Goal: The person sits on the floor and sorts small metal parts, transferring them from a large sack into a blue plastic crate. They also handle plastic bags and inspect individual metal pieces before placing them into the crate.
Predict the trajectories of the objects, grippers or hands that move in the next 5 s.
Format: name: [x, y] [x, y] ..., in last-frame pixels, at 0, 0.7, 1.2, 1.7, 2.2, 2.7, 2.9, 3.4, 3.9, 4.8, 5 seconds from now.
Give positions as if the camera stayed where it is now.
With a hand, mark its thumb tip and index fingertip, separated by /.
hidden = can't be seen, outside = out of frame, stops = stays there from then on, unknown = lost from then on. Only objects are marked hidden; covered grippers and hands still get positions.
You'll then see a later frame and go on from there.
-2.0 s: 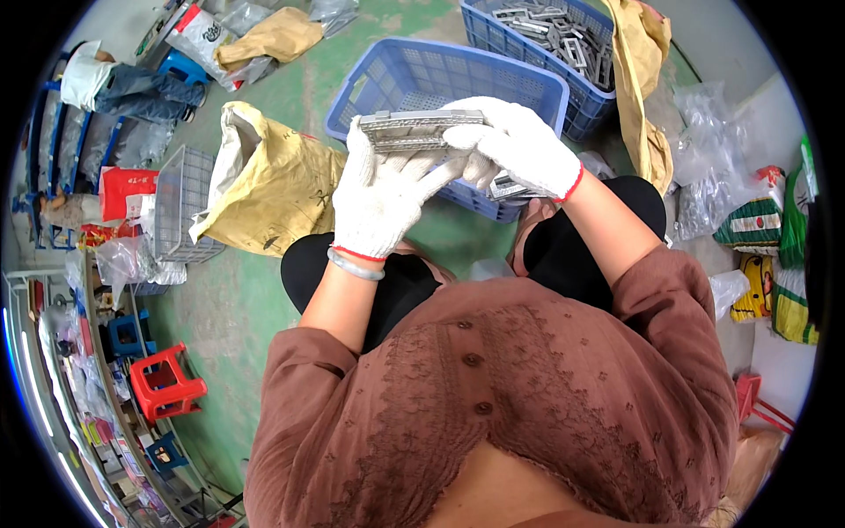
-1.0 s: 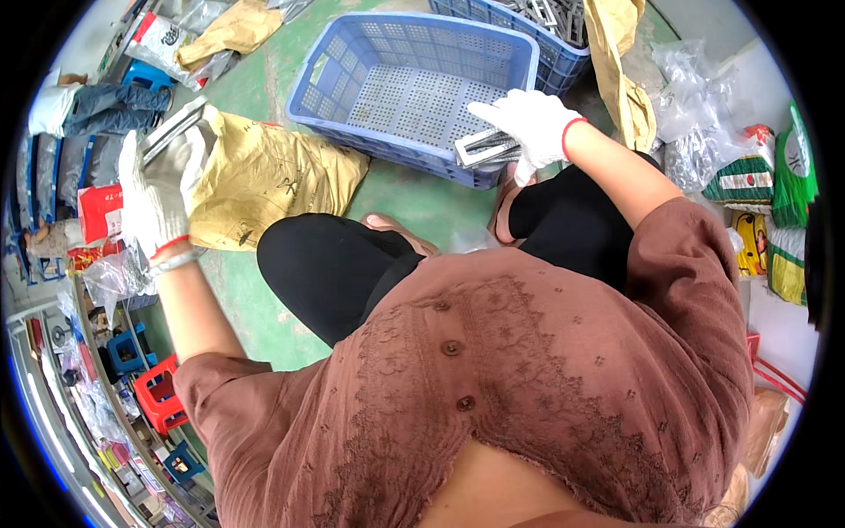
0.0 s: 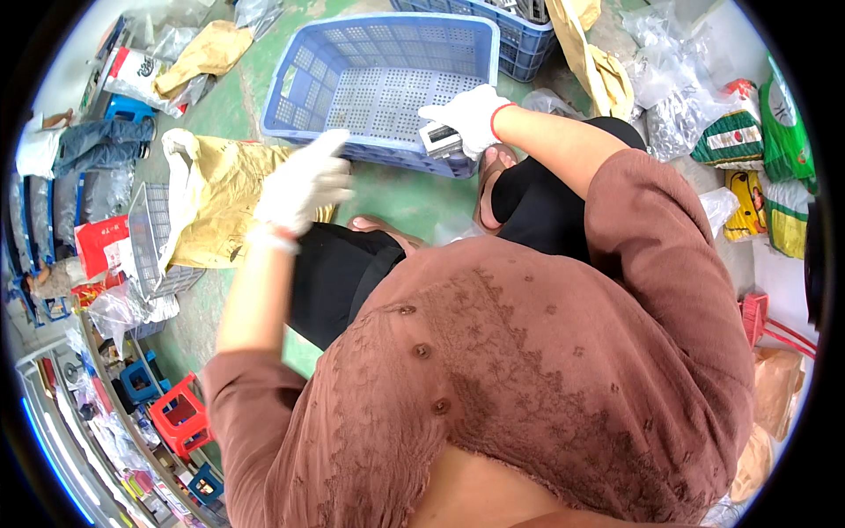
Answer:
small stack of silver metal frames: [442, 137] [430, 167] [603, 27] [656, 209] [635, 178] [628, 159] [625, 161] [620, 159] [624, 166] stops
left hand: [333, 139]/[340, 150] [415, 137]/[436, 150] outside [452, 47]/[449, 68] [417, 72]/[422, 89] [410, 88]/[417, 103] [409, 94]/[416, 108] [413, 97]/[422, 110] [398, 111]/[404, 120] [416, 109]/[419, 120] [529, 51]/[510, 44]
right hand: [474, 151]/[424, 115] [422, 156]/[450, 165] [655, 53]/[631, 35] [664, 206]/[658, 205] [644, 176]/[650, 186] [632, 162]/[643, 176] [627, 163]/[641, 169] [620, 159]/[637, 163] [641, 176]/[640, 189] [647, 168]/[635, 167] [636, 174]/[628, 168]

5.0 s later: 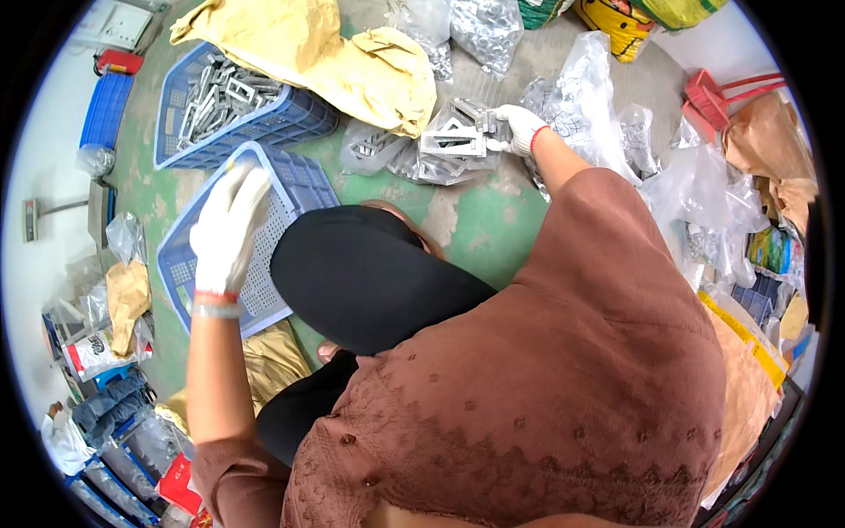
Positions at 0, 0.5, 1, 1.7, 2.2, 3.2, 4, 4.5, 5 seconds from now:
small stack of silver metal frames: [475, 116] [473, 120] [470, 124] [447, 138] [442, 131] [439, 126] [439, 126] hidden hidden
stack of silver metal frames: [453, 143] [453, 143] [458, 146] [447, 174] [435, 172] [424, 163] [440, 167] [432, 164] [429, 167]
clear plastic bag of metal frames: [446, 162] [464, 165] [462, 163] [439, 158] [428, 156] [426, 158] [429, 161] stops
left hand: [263, 183]/[256, 175] [445, 147]/[427, 138] [448, 142]/[443, 171] [430, 180]/[433, 188] [420, 168]/[415, 189] [416, 171]/[404, 186] [422, 168]/[410, 191] [291, 125]/[294, 162] [266, 339]/[284, 337]
right hand: [491, 112]/[479, 115] [473, 107]/[472, 121] [470, 104]/[466, 121] [458, 131]/[471, 148] [440, 132]/[459, 137] [430, 166]/[434, 168] [438, 175]/[436, 141] [438, 171]/[446, 145] [432, 176]/[442, 151]

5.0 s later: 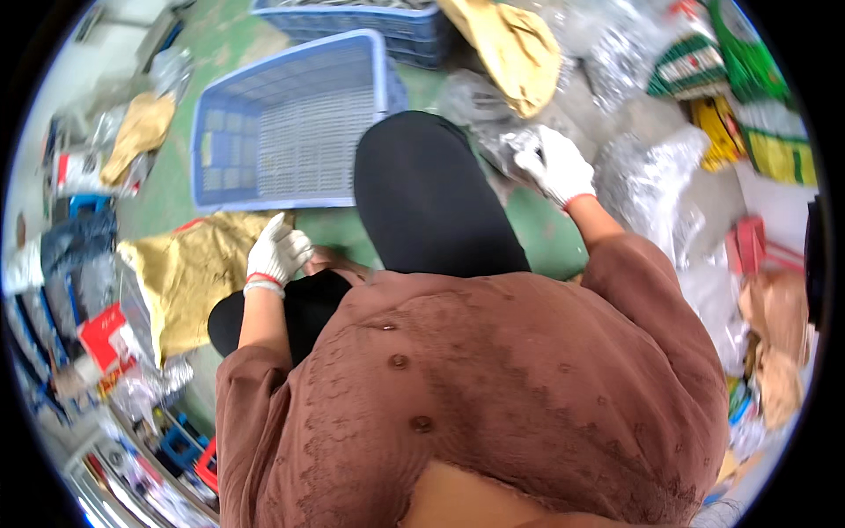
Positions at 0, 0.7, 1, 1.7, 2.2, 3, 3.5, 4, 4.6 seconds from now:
stack of silver metal frames: [526, 148] hidden hidden [556, 170] stops
empty blue plastic crate: [293, 128] [300, 126] [312, 121] [276, 111] [237, 130] [223, 143] [215, 151] stops
empty tan sack: [508, 48] [508, 48] [508, 48] [508, 48] outside [625, 43] [271, 90] stops
yellow woven sack of metal parts: [191, 277] [191, 277] [191, 277] [191, 277] [191, 277] [191, 277] [191, 277] [191, 285] [210, 267]
left hand: [276, 212]/[292, 221] [317, 161]/[349, 165] [354, 182]/[346, 169] [261, 180]/[265, 164] [235, 177]/[238, 170] [223, 166]/[224, 178] [125, 340]/[129, 347] [198, 336]/[201, 331] [194, 345]/[199, 345]
right hand: [524, 156]/[542, 143] [522, 147]/[541, 113] [558, 136]/[559, 106] [514, 84]/[537, 55] [414, 8]/outside [677, 20]/[692, 23] outside [172, 277]/[185, 262] [238, 227]/[258, 232]

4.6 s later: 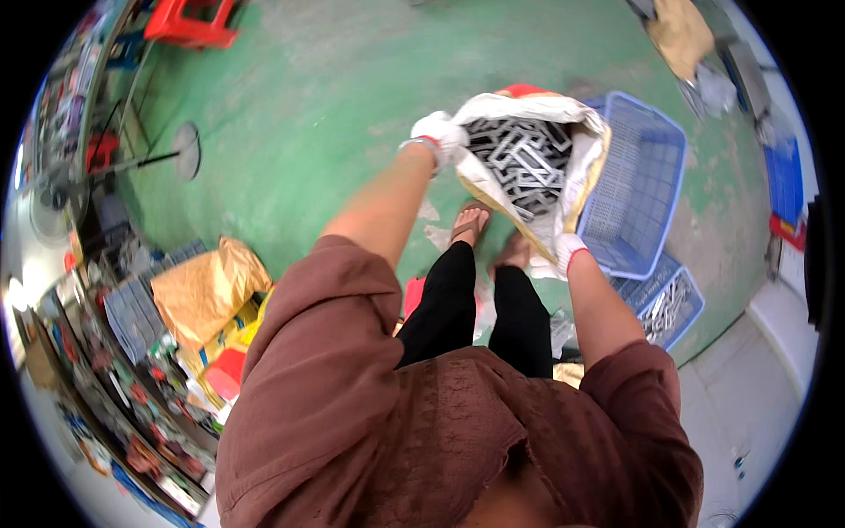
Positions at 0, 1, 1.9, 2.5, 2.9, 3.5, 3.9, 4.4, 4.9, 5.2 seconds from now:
yellow woven sack of metal parts: [528, 165] [491, 161] [476, 150] [457, 142] [460, 139] [464, 156] [420, 178] [345, 222] [331, 230] [359, 255]
left hand: [459, 141]/[451, 131] [452, 133]/[445, 103] [446, 87]/[438, 88] [495, 90]/[504, 88] [463, 75]/[473, 76] [463, 105]/[455, 102] [391, 144]/[389, 136] [289, 226]/[288, 217] [302, 212]/[297, 210] [348, 237]/[338, 236]
right hand: [552, 233]/[541, 238] [503, 234]/[517, 232] [469, 213]/[468, 212] [378, 168]/[382, 165] [380, 185]/[390, 184] [376, 192]/[375, 188] [350, 237]/[352, 235] [297, 287]/[301, 283] [274, 290]/[280, 284] [341, 323]/[342, 319]

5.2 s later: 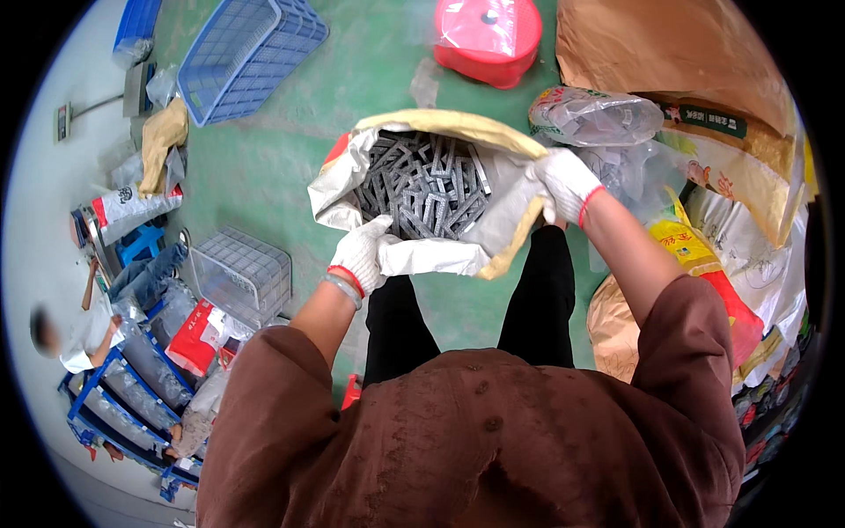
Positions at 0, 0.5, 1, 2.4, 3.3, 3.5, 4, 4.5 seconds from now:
yellow woven sack of metal parts: [429, 191] [439, 205] [446, 214] [454, 212] [511, 188] [523, 194] [529, 182] [499, 163]
left hand: [387, 223]/[402, 232] [405, 247]/[410, 246] [407, 253]/[415, 250] [342, 219]/[351, 218] [512, 260]/[523, 251] [456, 292]/[470, 275] [266, 304]/[265, 296] [300, 337]/[301, 328]
right hand: [528, 170]/[524, 171] [518, 178]/[516, 181] [481, 273]/[473, 272] [490, 274]/[483, 281] [576, 175]/[568, 185] [574, 168]/[582, 183] [612, 145]/[620, 140] [375, 157]/[397, 139]

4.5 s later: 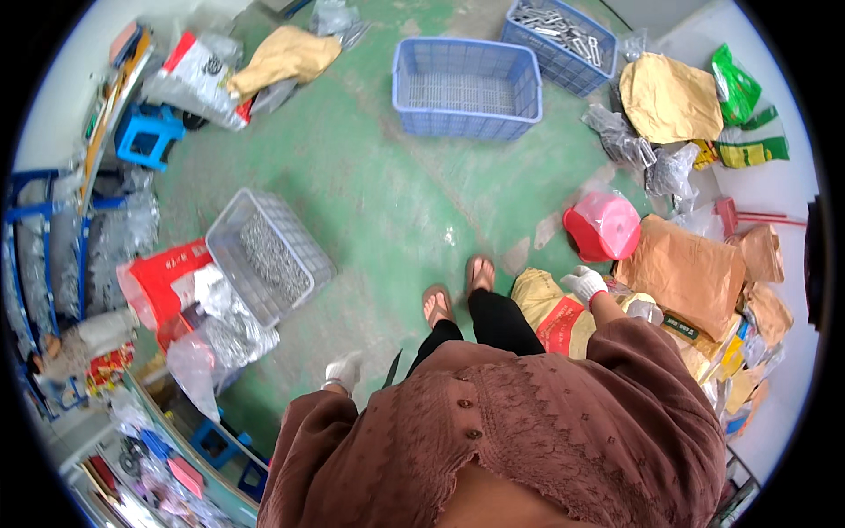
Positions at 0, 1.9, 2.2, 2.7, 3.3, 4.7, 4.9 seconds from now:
empty blue plastic crate: [466, 87] [402, 105] [395, 90] [419, 82] stops
blue crate of metal frames: [560, 40] [560, 40] [560, 40] [545, 54] [543, 65] [517, 92] [525, 112]
left hand: [356, 364]/[358, 356] [406, 163]/[397, 177] [392, 126]/[372, 128] [512, 39]/[513, 30] [515, 42]/[512, 37] [500, 107]/[499, 106] [508, 142]/[506, 140]
right hand: [564, 280]/[570, 276] [465, 143]/[463, 150] [571, 114]/[573, 110] [587, 76]/[586, 77] [590, 77]/[590, 77] [580, 119]/[581, 120] [580, 137]/[580, 138]

